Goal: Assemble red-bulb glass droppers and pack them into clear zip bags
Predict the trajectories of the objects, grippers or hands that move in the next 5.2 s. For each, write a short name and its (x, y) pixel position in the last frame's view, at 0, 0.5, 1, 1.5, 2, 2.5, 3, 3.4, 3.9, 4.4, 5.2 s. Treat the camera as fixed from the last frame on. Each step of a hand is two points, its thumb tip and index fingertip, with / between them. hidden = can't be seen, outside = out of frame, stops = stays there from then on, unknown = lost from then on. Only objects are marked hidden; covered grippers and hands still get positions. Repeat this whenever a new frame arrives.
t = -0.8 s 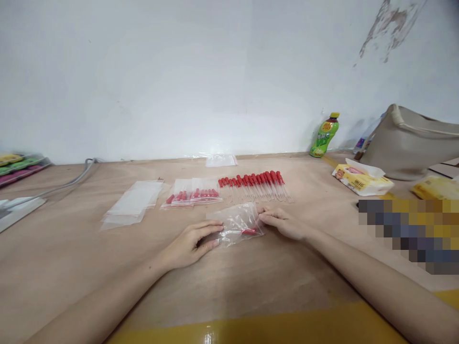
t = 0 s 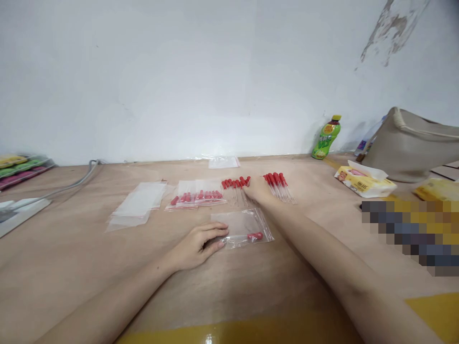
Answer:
red-bulb glass dropper: hidden (261, 177) (279, 206) (262, 227) (243, 232) stops
red-bulb glass dropper: hidden hidden hidden hidden hidden hidden (254, 181) (284, 201) (261, 219) (243, 227) (242, 228)
left hand: (223, 243)/(233, 233) (223, 244)/(233, 233) (223, 244)/(233, 228) (223, 244)/(233, 224) (223, 244)/(233, 226) (222, 244)/(232, 229) (222, 244)/(233, 231) (222, 243)/(233, 230) (222, 243)/(231, 221) (223, 244)/(231, 223) (223, 245)/(233, 228)
right hand: (246, 187)/(247, 188) (261, 179)/(262, 178) (279, 201)/(286, 192) (274, 229)/(270, 224) (265, 227)/(262, 227) (257, 187)/(259, 191) (255, 182)/(257, 186) (277, 201)/(290, 183) (272, 216)/(269, 214) (264, 223)/(261, 224) (260, 183)/(262, 186)

